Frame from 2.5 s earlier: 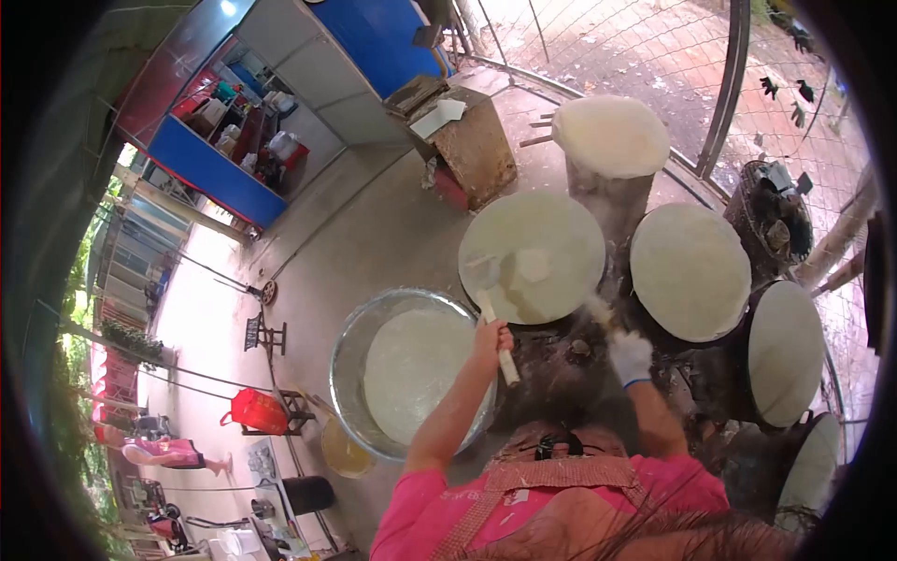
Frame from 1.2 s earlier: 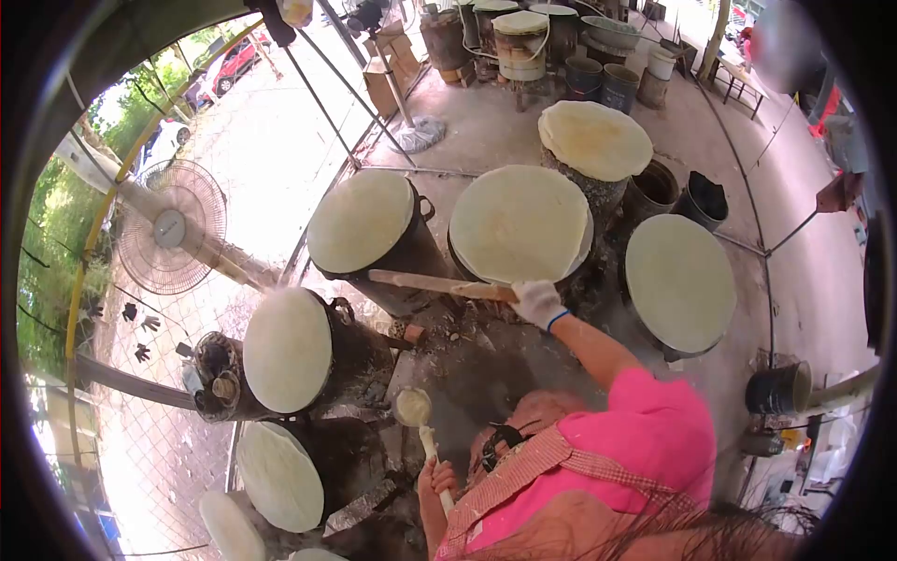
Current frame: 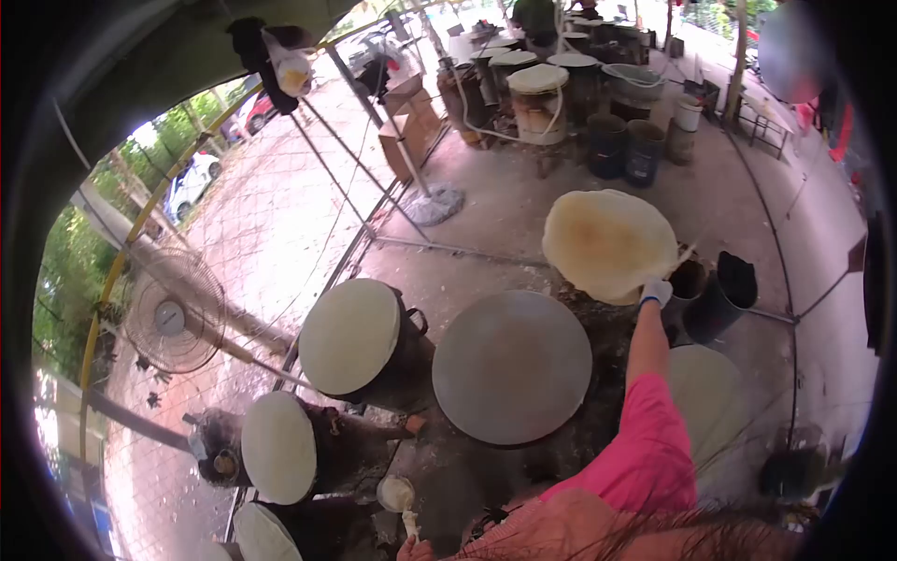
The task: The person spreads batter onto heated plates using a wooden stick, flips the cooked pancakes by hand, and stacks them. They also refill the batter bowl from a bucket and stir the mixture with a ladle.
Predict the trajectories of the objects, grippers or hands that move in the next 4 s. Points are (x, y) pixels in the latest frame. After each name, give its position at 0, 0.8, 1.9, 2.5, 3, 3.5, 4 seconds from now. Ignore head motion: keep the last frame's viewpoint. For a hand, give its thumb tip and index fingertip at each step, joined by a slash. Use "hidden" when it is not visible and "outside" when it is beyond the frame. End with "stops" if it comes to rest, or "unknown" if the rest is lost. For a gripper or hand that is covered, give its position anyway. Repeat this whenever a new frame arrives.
long-handled metal ladle: (409, 519) outside hidden hidden (419, 512) (490, 346) (422, 355)
flat wooden spreading stick: (680, 261) outside hidden outside (527, 486) (563, 390) (534, 371)
left hand: (415, 524)/(418, 531) outside unknown
right hand: (653, 272)/(654, 280) outside unknown

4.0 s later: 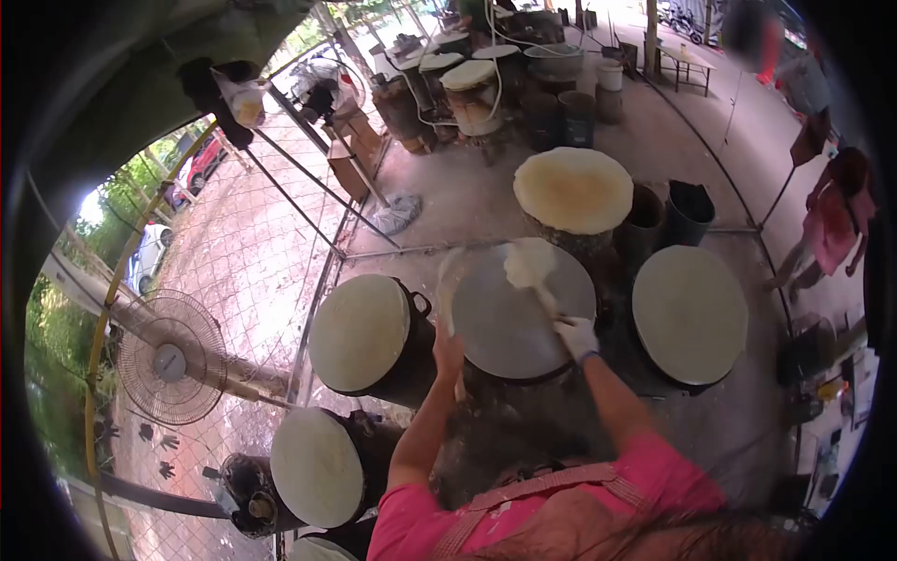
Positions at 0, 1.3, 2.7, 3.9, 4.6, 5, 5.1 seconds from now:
long-handled metal ladle: (446, 309) (446, 427) (451, 480) (408, 502) (411, 494) (425, 486) (428, 484)
flat wooden spreading stick: (547, 299) (565, 269) (500, 327) (566, 387) (551, 375) (561, 369) (584, 336)
left hand: (458, 333)/(440, 306) (468, 455)/(456, 447) (475, 494)/(468, 494) (419, 526)/(416, 533) (418, 522)/(420, 532) (429, 506)/(425, 519) (433, 502)/(429, 515)
right hand: (560, 323)/(560, 319) (580, 283)/(578, 285) (560, 304)/(552, 305) (588, 427)/(594, 422) (575, 404)/(579, 401) (588, 404)/(592, 399) (602, 371)/(606, 367)

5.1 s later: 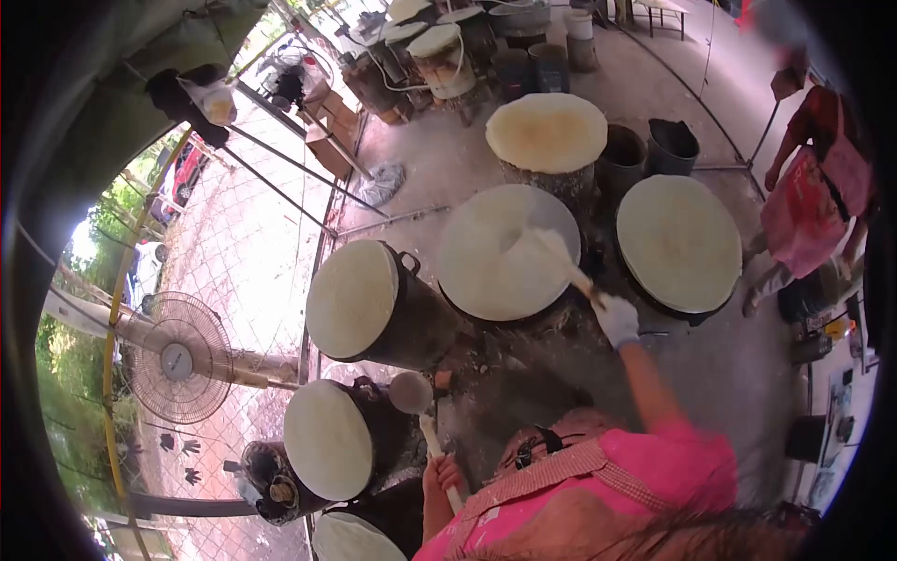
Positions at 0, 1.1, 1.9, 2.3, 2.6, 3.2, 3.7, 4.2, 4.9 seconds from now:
long-handled metal ladle: (430, 436) (442, 426) (471, 302) (463, 348) (465, 363) (432, 495) (494, 550) outside outside
flat wooden spreading stick: (570, 269) (541, 290) (585, 255) (524, 301) (546, 290) (328, 371) outside outside outside
large thin round pancake: (357, 540) (357, 540) (357, 540) (357, 540) (357, 540) (357, 540) (357, 540) outside outside
left hand: (437, 455)/(434, 469) (448, 448)/(444, 462) (489, 312)/(482, 311) (482, 362)/(481, 367) (466, 379)/(466, 399) (441, 499)/(444, 501) (499, 547)/(508, 548) outside outside
right hand: (593, 304)/(598, 300) (563, 314)/(562, 311) (604, 295)/(612, 295) (580, 339)/(586, 335) (594, 329)/(603, 316) (372, 363)/(373, 354) (390, 520)/(378, 521) (363, 556)/(361, 557) outside

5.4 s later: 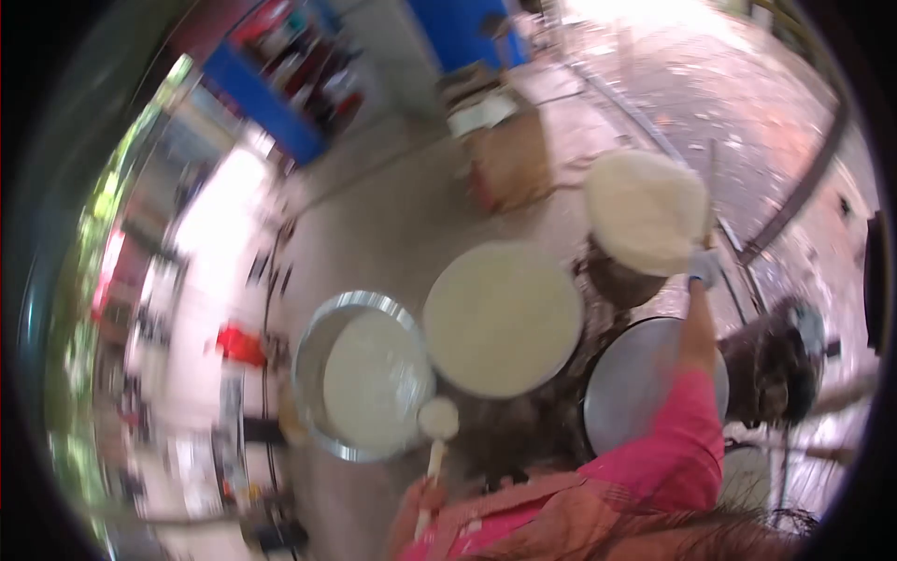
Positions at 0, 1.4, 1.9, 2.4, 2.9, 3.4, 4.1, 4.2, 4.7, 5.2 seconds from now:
long-handled metal ladle: (436, 460) (163, 377) (285, 396) (517, 499) (668, 415) (663, 334) (541, 402) (544, 401) (542, 410) (519, 431)
flat wooden spreading stick: (709, 203) (237, 344) (373, 427) (549, 533) (667, 489) (691, 443) (685, 460) (675, 433) (664, 421) (710, 418)
left hand: (432, 481)/(426, 494) (171, 394)/(179, 400) (279, 403)/(268, 409) (511, 490)/(500, 495) (658, 433)/(665, 419) (651, 361)/(656, 343) (516, 422)/(535, 394) (516, 424)/(534, 395) (519, 439)/(531, 406) (505, 465)/(507, 431)
right hand: (699, 243)/(709, 251) (293, 395)/(300, 380) (408, 474)/(428, 464) outside (630, 538)/(635, 537) (653, 493)/(657, 490) (658, 482)/(664, 473) (642, 476)/(643, 470) (661, 478)/(662, 471) (700, 464)/(698, 459)

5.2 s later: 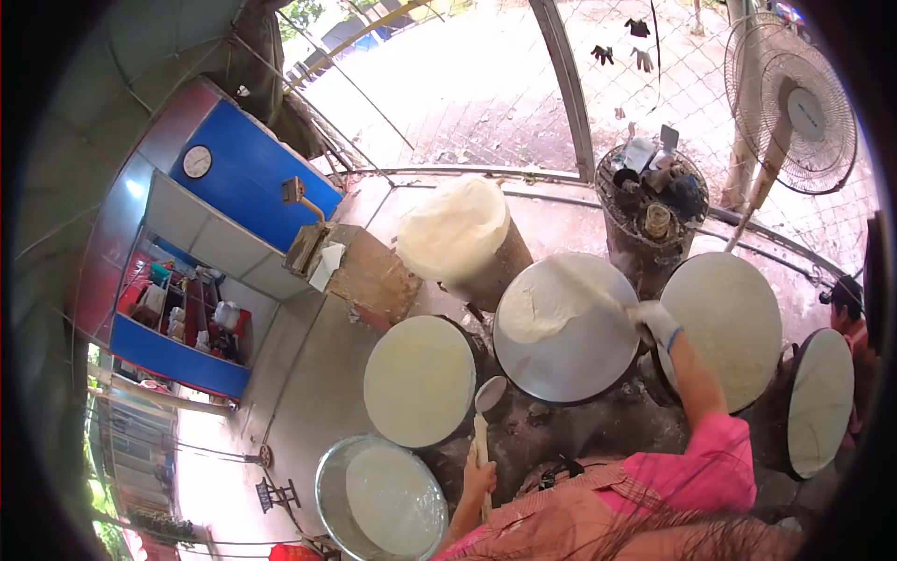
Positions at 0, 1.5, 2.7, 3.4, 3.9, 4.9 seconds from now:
long-handled metal ladle: (481, 435) (475, 503) (442, 522) (487, 501) (489, 500) (475, 443)
flat wooden spreading stick: (596, 292) (571, 361) (578, 385) (615, 333) (633, 318) (626, 357)
left hand: (494, 464)/(475, 442) (488, 525)/(480, 509) (438, 544)/(437, 553) (475, 518)/(467, 530) (486, 516)/(477, 528) (470, 450)/(464, 463)
right hand: (630, 322)/(626, 321) (642, 344)/(632, 345) (589, 427)/(593, 423) (631, 382)/(633, 380) (634, 342)/(637, 340) (643, 387)/(650, 389)

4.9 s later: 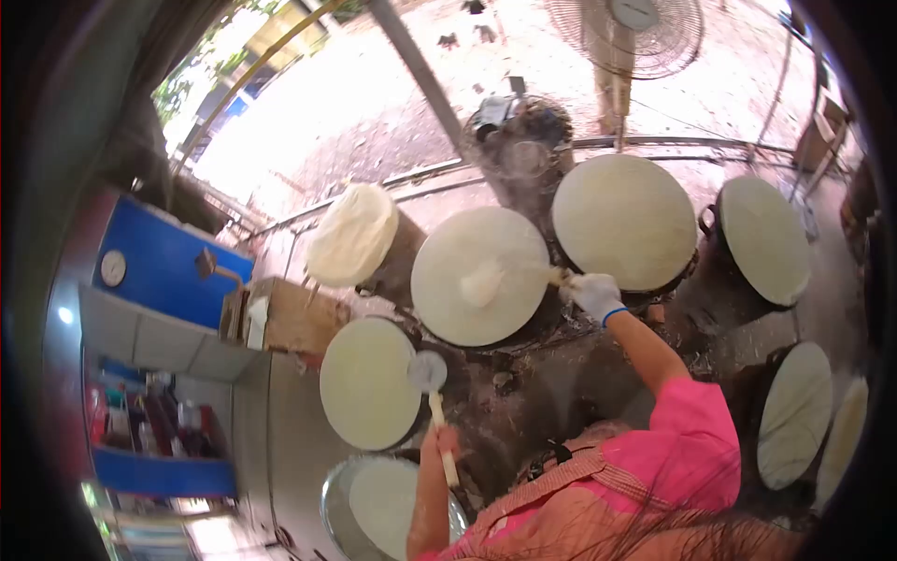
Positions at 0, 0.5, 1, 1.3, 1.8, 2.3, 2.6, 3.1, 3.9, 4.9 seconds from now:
long-handled metal ladle: (437, 411) (470, 338) (505, 417) (614, 462) (690, 457) (692, 449) (718, 464) (710, 463) (753, 240) (731, 225)
flat wooden spreading stick: (538, 272) (523, 327) (573, 373) (719, 427) (780, 510) hidden hidden hidden (784, 294) (781, 271)
left hand: (437, 421)/(436, 434) (483, 346)/(477, 350) (497, 433)/(492, 453) (605, 463)/(592, 472) (681, 457)/(673, 457) (689, 451)/(677, 454) (709, 467)/(700, 475) (705, 467)/(696, 481) (757, 247)/(753, 250) (719, 240)/(707, 259)
right hand: (567, 290)/(576, 290) (559, 358)/(563, 354) (606, 437)/(617, 426) (700, 491)/(710, 484) (740, 548)/(741, 553) unknown

